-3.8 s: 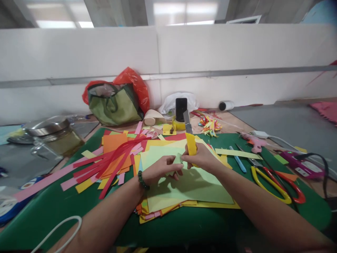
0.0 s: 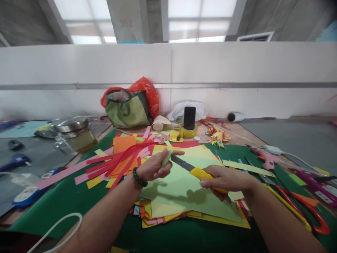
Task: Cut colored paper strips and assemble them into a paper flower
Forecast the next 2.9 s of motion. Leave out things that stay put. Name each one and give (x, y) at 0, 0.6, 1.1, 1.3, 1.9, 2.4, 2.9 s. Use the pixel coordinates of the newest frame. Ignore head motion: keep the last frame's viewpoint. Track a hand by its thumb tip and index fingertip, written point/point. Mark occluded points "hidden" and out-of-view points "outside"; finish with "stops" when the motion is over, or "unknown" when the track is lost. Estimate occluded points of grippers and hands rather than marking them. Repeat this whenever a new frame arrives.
yellow utility knife: (197, 172) (191, 168) (202, 153) (199, 163) (197, 164) (197, 163) hidden
light green paper strip: (167, 157) (176, 157) (160, 142) (154, 140) (153, 141) (152, 141) (179, 165)
left hand: (170, 147)/(185, 154) (180, 158)/(175, 176) (166, 144)/(164, 149) (161, 141)/(160, 147) (158, 156)/(154, 155) (157, 144)/(153, 149) (187, 171)/(174, 172)
right hand: (197, 183)/(208, 189) (189, 175)/(199, 179) (198, 160)/(205, 165) (197, 166)/(205, 169) (200, 169)/(206, 170) (200, 169)/(206, 170) (183, 163)/(181, 157)

